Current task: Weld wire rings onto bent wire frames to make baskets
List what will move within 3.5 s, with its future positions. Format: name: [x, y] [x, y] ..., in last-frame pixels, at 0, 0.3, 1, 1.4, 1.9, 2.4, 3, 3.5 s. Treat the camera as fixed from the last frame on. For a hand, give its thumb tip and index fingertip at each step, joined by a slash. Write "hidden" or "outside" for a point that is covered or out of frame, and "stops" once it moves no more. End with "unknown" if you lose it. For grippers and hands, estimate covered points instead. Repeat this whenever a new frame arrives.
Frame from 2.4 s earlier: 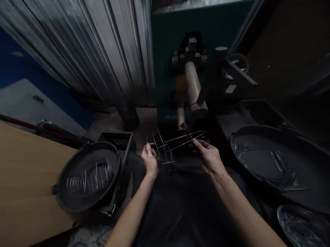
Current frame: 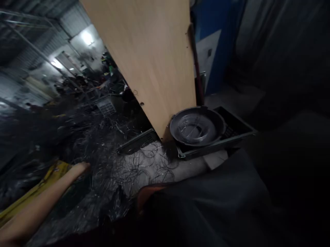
round wire basket: hidden hidden [290, 154] outside outside hidden outside outside

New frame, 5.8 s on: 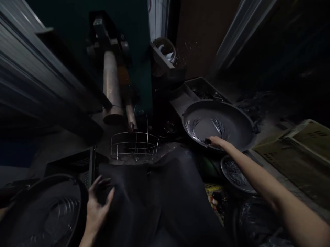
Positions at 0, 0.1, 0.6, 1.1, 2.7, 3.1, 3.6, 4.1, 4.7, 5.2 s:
round wire basket: [134, 148] [134, 148] [134, 148] [134, 148] [132, 149] [141, 169] [147, 186] [148, 213] [160, 212] [159, 209]
U-shaped wire handle: hidden hidden [219, 126] [163, 119] [135, 131] [135, 135] [147, 138] [136, 150] [143, 155] [149, 156]
left hand: [113, 190]/[101, 178] [128, 189]/[123, 177] [219, 159]/[212, 143] [167, 156]/[173, 159] [122, 149]/[104, 135] [126, 172]/[115, 160] [151, 196]/[163, 193] [114, 203]/[96, 170] [137, 175]/[146, 164] [158, 161]/[161, 164]
right hand: [206, 144]/[207, 142] [207, 144]/[208, 143] [213, 110]/[217, 117] [159, 133]/[160, 138] [125, 113]/[133, 115] [136, 129]/[138, 131] [157, 152]/[161, 151] [163, 160]/[159, 157] [144, 146]/[136, 140] [154, 188]/[153, 183]

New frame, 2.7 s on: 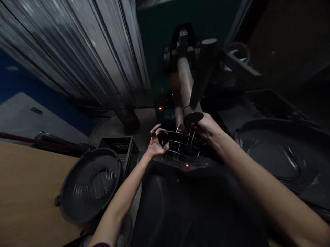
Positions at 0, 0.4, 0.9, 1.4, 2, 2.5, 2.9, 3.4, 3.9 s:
round wire basket: [179, 146] [185, 168] [186, 186] [191, 212] [196, 219] [198, 217] [199, 213] [194, 186] [187, 150]
U-shaped wire handle: [190, 130] [192, 135] [202, 141] [188, 149] [191, 156] [200, 160] [205, 161] [199, 152] [192, 128]
left hand: [170, 143]/[160, 126] [169, 166]/[166, 151] [191, 201]/[209, 205] [172, 189]/[160, 154] [192, 173]/[196, 167] [213, 168]/[212, 173] [195, 239]/[198, 210] [185, 187]/[177, 167] [181, 153]/[171, 134]
right hand: [186, 111]/[191, 115] [194, 129]/[196, 131] [211, 159]/[215, 160] [220, 170]/[212, 164] [191, 148]/[182, 140] [202, 194]/[197, 188] [210, 203]/[208, 194] [193, 158]/[197, 156] [186, 125]/[192, 125]

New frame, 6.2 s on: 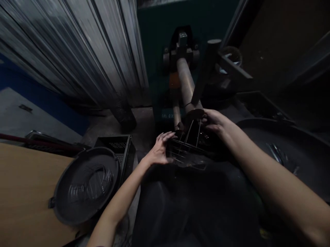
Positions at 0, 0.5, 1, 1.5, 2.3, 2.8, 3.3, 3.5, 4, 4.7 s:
round wire basket: [187, 154] [198, 167] outside outside [211, 246] [211, 226] [209, 229] [203, 226] [207, 224] [206, 229]
left hand: [175, 160]/[171, 133] [193, 160]/[197, 164] [188, 164]/[189, 167] [180, 172]/[181, 167] [178, 146]/[179, 142] [177, 136]/[179, 133] [176, 135]/[176, 135] [175, 135]/[174, 137] [177, 135]/[175, 136] [153, 189]/[163, 197]
right hand: [200, 111]/[203, 116] [214, 170]/[204, 161] [228, 180]/[218, 172] [212, 183]/[209, 183] [207, 151]/[193, 140] [203, 140]/[193, 130] [200, 137]/[196, 133] [197, 136]/[196, 135] [200, 136]/[201, 137] [245, 153]/[236, 154]

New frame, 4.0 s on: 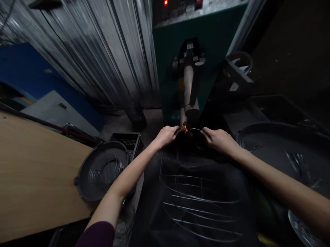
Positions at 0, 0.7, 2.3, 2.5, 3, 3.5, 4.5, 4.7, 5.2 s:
round wire basket: [201, 207] [199, 209] [172, 144] [172, 142] [172, 144] [169, 142] [168, 140] [166, 150] [170, 160]
short wire crosspiece: hidden hidden [194, 137] [193, 135] [190, 133] [189, 131] hidden hidden hidden
left hand: [181, 130]/[180, 132] [157, 174]/[165, 183] [157, 135]/[163, 139] [160, 134]/[164, 138] [158, 134]/[161, 135] [157, 132]/[160, 134] [154, 129]/[158, 133] [160, 145]/[160, 141] [156, 151]/[161, 153]
right hand: [202, 133]/[204, 135] [239, 147]/[233, 149] [195, 139]/[197, 141] [194, 138]/[195, 139] [190, 135]/[193, 137] [188, 134]/[194, 134] [183, 149]/[185, 151] [179, 151]/[177, 148] [183, 177]/[183, 175]

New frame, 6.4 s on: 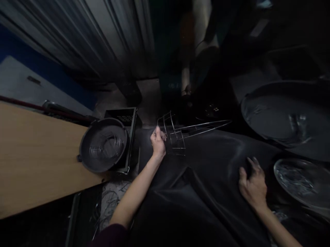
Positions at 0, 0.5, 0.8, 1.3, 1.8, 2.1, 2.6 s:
round wire basket: [172, 134] [176, 135] [181, 125] [167, 120] [163, 115] [163, 114] [163, 112]
short wire crosspiece: hidden hidden hidden hidden [197, 101] [192, 99] [192, 95]
left hand: [157, 126]/[159, 139] [162, 127]/[166, 128] [166, 114]/[170, 117] [153, 113]/[158, 116] [148, 109]/[153, 112] [148, 108]/[154, 111] [148, 103]/[154, 107]
right hand: [241, 167]/[244, 156] [282, 174]/[297, 177] [300, 174]/[304, 178] [238, 126]/[238, 126] [199, 100]/[200, 105] [193, 100]/[196, 103] [191, 97]/[196, 99]

